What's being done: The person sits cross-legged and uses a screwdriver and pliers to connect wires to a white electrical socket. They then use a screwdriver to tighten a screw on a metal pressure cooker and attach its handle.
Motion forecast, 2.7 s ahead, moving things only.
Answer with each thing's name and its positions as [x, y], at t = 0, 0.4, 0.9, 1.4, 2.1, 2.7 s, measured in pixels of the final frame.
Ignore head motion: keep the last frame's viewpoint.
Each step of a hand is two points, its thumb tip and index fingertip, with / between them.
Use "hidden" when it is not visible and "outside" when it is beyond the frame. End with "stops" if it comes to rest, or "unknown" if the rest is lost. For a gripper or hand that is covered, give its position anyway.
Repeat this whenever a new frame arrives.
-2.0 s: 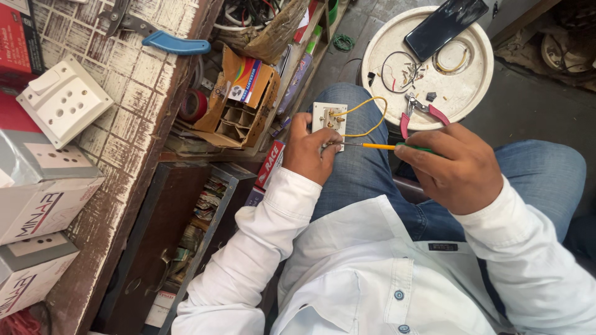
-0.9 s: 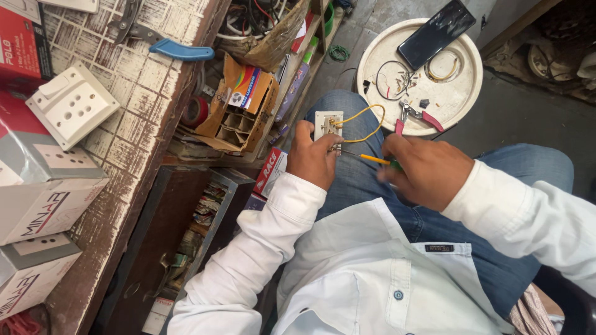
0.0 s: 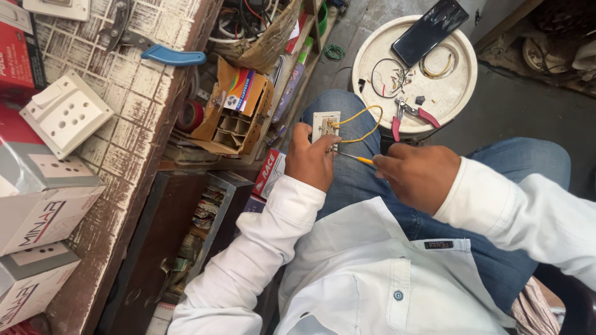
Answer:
white socket plate with long yellow wire loop: [326, 131] [324, 131] [322, 137] [332, 131] outside outside
green and yellow screwdriver: [372, 163] [370, 165] [391, 122] [398, 133] [420, 120] hidden
left hand: [333, 157]/[338, 142] [332, 156]/[335, 138] [334, 154]/[331, 137] [335, 142]/[334, 131] outside [364, 172]/[367, 154]
right hand: [383, 179]/[378, 165] [375, 165]/[369, 177] [379, 121]/[385, 122] [384, 137]/[379, 137] [405, 125]/[403, 126] [475, 79]/[468, 72]

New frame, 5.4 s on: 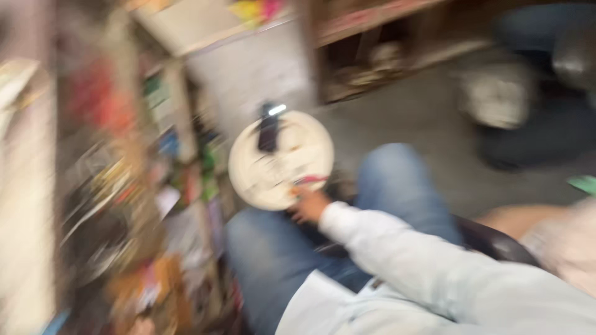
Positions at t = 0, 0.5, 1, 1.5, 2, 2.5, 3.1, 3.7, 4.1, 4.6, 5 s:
white switch and socket plate: hidden outside outside [255, 305] [241, 291] [253, 299] stops
green and yellow screwdriver: [296, 194] [286, 203] [289, 206] [309, 179] [308, 140] [272, 148] [227, 217] [283, 168] [294, 176] stops
pink-handled pliers: [310, 181] [310, 181] [310, 181] [310, 181] [310, 181] [310, 181] [310, 181] [310, 181] [293, 197] [274, 227] [276, 229]
short yellow wire: hidden hidden hidden hidden hidden hidden [274, 216] [252, 217] [260, 220] [259, 208] [261, 211]
right hand: [293, 204]/[289, 191] [304, 187]/[299, 182] [304, 189]/[301, 185] [313, 169]/[312, 168] [314, 145]/[312, 142] [297, 144]/[289, 144] [271, 209]/[271, 211] [300, 180]/[306, 162] [305, 213]/[304, 177] [307, 230]/[282, 200] [305, 231]/[277, 201]

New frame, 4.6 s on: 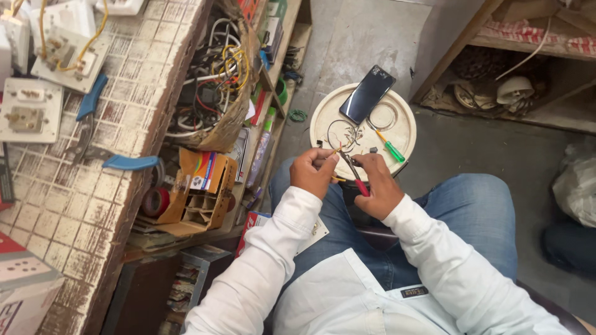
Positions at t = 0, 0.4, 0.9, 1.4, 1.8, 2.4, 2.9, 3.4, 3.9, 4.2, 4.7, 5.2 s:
pink-handled pliers: [357, 177] [361, 179] [369, 169] [362, 179] [361, 179] [373, 162] [361, 179] [364, 179] [365, 177] [358, 180] [365, 152] [375, 143]
short yellow wire: [332, 154] [333, 158] [333, 163] [334, 167] [329, 164] [322, 160] [315, 156] [321, 157] [320, 157] [319, 155] [319, 165] [340, 171]
left hand: [336, 158]/[335, 155] [337, 160]/[337, 157] [334, 162]/[335, 158] [338, 167]/[338, 160] [335, 167]/[334, 161] [343, 159]/[324, 170] [326, 158]/[318, 150] [333, 159]/[320, 146] [334, 160]/[326, 148] [331, 157]/[326, 148] [319, 149]/[327, 148] [335, 163]/[348, 156]
right hand: [362, 199]/[357, 160] [362, 198]/[355, 158] [363, 193]/[357, 156] [365, 196]/[355, 157] [366, 193]/[356, 163] [361, 194]/[357, 161] [361, 199]/[357, 160] [362, 199]/[356, 159] [364, 194]/[357, 161] [359, 201]/[350, 172] [352, 163]/[367, 139] [343, 170]/[334, 174]

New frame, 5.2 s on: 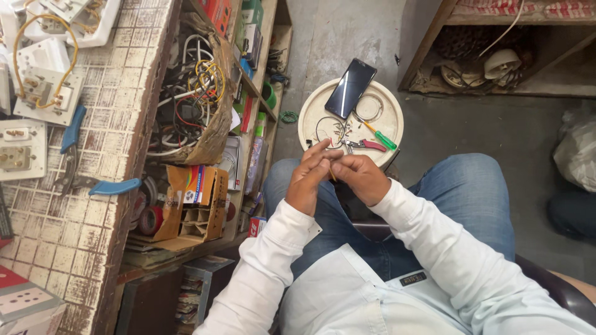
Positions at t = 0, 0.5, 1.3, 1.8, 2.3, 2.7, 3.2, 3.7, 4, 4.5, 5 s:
white switch and socket plate: [315, 231] [315, 231] [315, 231] [315, 231] [284, 213] [294, 205] [301, 203] stops
short yellow wire: [332, 169] [322, 178] [306, 195] [292, 229] [292, 223] [295, 222] stops
left hand: [325, 162]/[338, 154] [332, 180]/[339, 171] [303, 201]/[299, 191] [283, 229]/[283, 231] [286, 229]/[279, 226] [290, 229]/[281, 222] [291, 229]/[282, 221] [291, 230]/[287, 222] [292, 230]/[287, 226] [298, 234]/[288, 229] [292, 236]/[294, 224]
right hand: [334, 168]/[326, 173] [335, 185]/[329, 181] [307, 198]/[313, 192] [307, 229]/[304, 227] [305, 224]/[302, 223] stops

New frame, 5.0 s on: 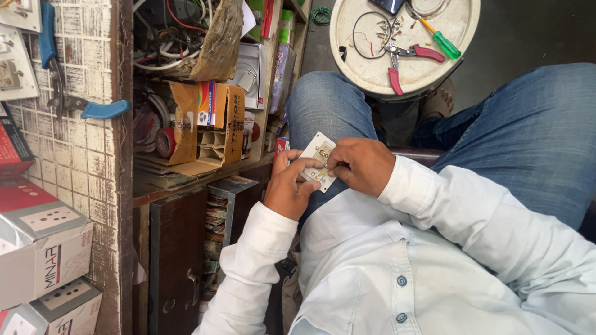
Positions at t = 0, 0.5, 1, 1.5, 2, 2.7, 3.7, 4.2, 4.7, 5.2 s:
white switch and socket plate: [318, 161] [317, 161] [321, 154] [297, 152] [286, 155] [287, 154] [290, 157] [302, 174] [311, 181] [308, 170]
green and yellow screwdriver: [434, 33] [434, 33] [434, 33] [424, 48] [359, 165] [349, 165] [367, 139] [322, 145] [330, 156] [330, 146]
short yellow wire: [325, 170] [327, 172] [341, 155] [329, 143] [321, 143] [322, 143] [326, 137] hidden hidden hidden
left hand: [317, 183]/[320, 170] [318, 182]/[321, 175] [320, 174]/[317, 162] [320, 168]/[313, 154] [316, 167]/[312, 156] [317, 167]/[315, 159] [319, 164]/[311, 150] [328, 187]/[320, 182] [306, 161]/[311, 146] [318, 153]/[314, 153]
right hand: [334, 175]/[334, 168] [333, 174]/[336, 166] [397, 67]/[400, 63] [426, 53]/[433, 37] [381, 172]/[369, 158] [375, 168]/[354, 164] [374, 142]/[374, 154] [325, 159]/[322, 138] [330, 165]/[322, 159] [324, 156]/[322, 150]

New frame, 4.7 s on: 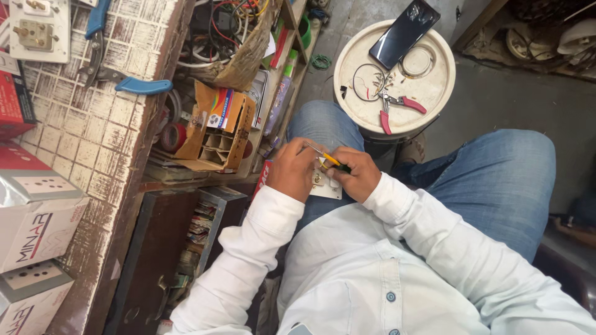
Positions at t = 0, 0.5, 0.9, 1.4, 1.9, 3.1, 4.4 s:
green and yellow screwdriver: [336, 163] [339, 154] [340, 158] [347, 154] [347, 153] [353, 149] [346, 156]
left hand: [314, 163]/[322, 149] [325, 158]/[321, 158] [316, 157]/[314, 165] [319, 159]/[318, 159] [318, 158]/[317, 149] [319, 164]/[321, 151] [322, 166]/[317, 161]
right hand: [332, 173]/[326, 166] [328, 164]/[327, 158] [326, 167]/[324, 169] [329, 162]/[326, 167] [331, 161]/[326, 167] [333, 161]/[335, 160] [333, 168]/[335, 166]

